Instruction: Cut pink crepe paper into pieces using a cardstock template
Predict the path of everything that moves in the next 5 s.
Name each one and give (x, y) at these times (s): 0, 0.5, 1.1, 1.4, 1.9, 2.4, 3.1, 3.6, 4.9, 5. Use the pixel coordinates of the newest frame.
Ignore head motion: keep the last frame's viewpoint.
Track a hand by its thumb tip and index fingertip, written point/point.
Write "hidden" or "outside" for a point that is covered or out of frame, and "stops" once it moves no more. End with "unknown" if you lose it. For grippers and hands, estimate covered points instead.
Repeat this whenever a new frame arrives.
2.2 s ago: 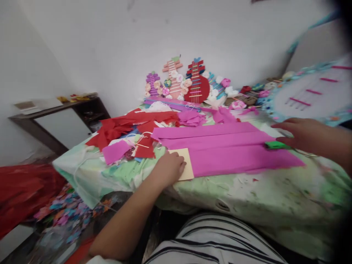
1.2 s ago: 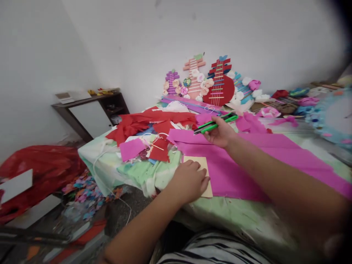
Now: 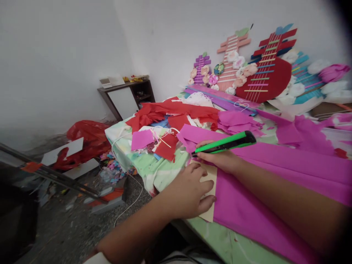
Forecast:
left hand: (216, 199)/(210, 191) (215, 199)/(211, 185) (214, 199)/(211, 185) (214, 199)/(211, 185) (214, 198)/(210, 185) (214, 198)/(211, 184) (214, 198)/(212, 183) (215, 195)/(213, 182) (213, 195)/(211, 177) (213, 196)/(211, 177)
right hand: (198, 154)/(197, 153) (197, 156)/(195, 155) (197, 157)/(197, 156) (197, 157)/(197, 157) (198, 157)/(198, 157) (198, 157)/(198, 159) (199, 159)/(201, 161) (202, 159)/(202, 161) (204, 160)/(205, 161) (205, 159)/(205, 160)

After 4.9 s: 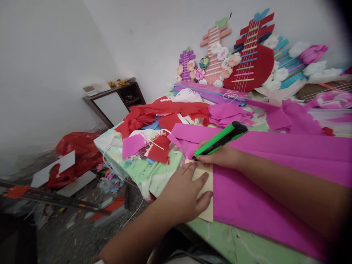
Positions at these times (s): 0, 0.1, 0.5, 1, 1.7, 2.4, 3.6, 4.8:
green and black utility knife: (220, 140) (221, 140) (222, 139) (224, 140) (225, 138) (228, 135) (234, 131) (232, 132)
right hand: (198, 158)/(199, 159) (199, 157)/(199, 158) (199, 158)/(200, 158) (201, 159)/(202, 159) (203, 158)/(204, 159) (206, 157)/(206, 158) (210, 156)/(205, 155) (210, 157)/(206, 157)

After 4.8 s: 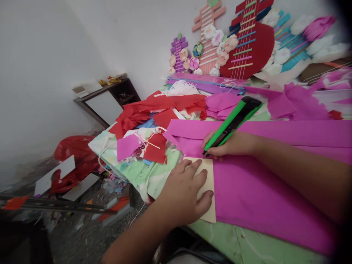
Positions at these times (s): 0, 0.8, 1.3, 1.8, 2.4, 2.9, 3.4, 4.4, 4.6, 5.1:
green and black utility knife: (232, 125) (232, 126) (231, 124) (232, 126) (234, 124) (230, 127) (229, 126) (241, 127) (237, 129) (235, 132)
left hand: (210, 193)/(207, 174) (211, 193)/(210, 171) (210, 194)/(211, 172) (210, 194)/(211, 171) (210, 194)/(211, 171) (210, 194)/(210, 171) (210, 194)/(211, 170) (213, 191)/(212, 168) (213, 191)/(211, 171) (213, 191)/(211, 172)
right hand: (208, 153)/(204, 153) (211, 156)/(206, 155) (210, 152)/(205, 151) (211, 154)/(205, 152) (212, 155)/(206, 153) (212, 157)/(207, 156) (214, 157)/(210, 157) (207, 151)/(217, 152) (207, 152)/(219, 154) (206, 156)/(217, 155)

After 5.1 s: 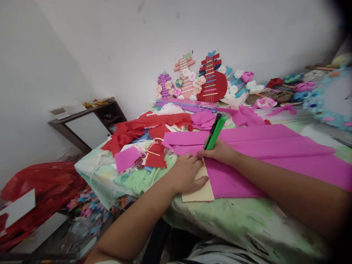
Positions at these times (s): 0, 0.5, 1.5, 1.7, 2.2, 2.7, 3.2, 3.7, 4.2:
green and black utility knife: (215, 133) (213, 135) (213, 134) (210, 136) (211, 136) (223, 128) (224, 124) (222, 134) (218, 137)
cream cardstock template: (196, 183) (196, 183) (196, 183) (196, 183) (196, 183) (196, 181) (160, 175) (164, 167) (164, 167)
left hand: (208, 178)/(204, 166) (208, 178)/(204, 165) (207, 178)/(204, 166) (207, 178)/(203, 166) (208, 178)/(200, 162) (193, 169)/(182, 156) (164, 151)/(164, 155) (206, 175)/(198, 156) (205, 175)/(198, 155)
right hand: (198, 153)/(206, 153) (198, 154)/(206, 154) (200, 155)/(205, 154) (198, 157)/(206, 156) (199, 157)/(205, 156) (205, 141)/(210, 147) (204, 137)/(210, 145) (203, 151)/(208, 156) (202, 155)/(208, 158)

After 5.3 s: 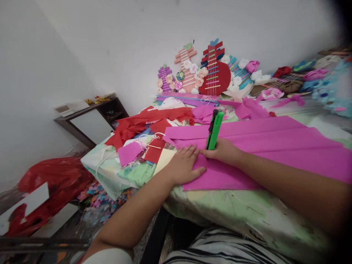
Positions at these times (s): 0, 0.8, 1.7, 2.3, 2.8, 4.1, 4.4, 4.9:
green and black utility knife: (215, 131) (214, 131) (215, 131) (217, 132) (214, 133) (223, 132) stops
right hand: (201, 152)/(208, 155) (200, 152)/(209, 155) (202, 152)/(210, 154) (202, 151)/(210, 153) (202, 154)/(211, 157) (206, 155)/(213, 158) (205, 159)/(212, 161) (205, 157)/(213, 160)

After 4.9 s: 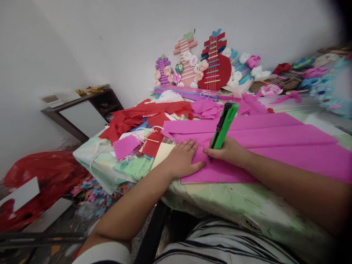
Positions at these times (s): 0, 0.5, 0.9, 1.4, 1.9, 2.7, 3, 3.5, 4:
green and black utility knife: (223, 128) (219, 130) (225, 128) (220, 132) (223, 131) (221, 136) (223, 133) (224, 135) (222, 139)
right hand: (204, 151)/(212, 154) (203, 153)/(211, 155) (204, 149)/(212, 152) (204, 157)/(214, 157) (204, 154)/(213, 155) (206, 161)/(210, 160) (205, 158)/(212, 158) (208, 162)/(214, 161) (207, 167)/(216, 164)

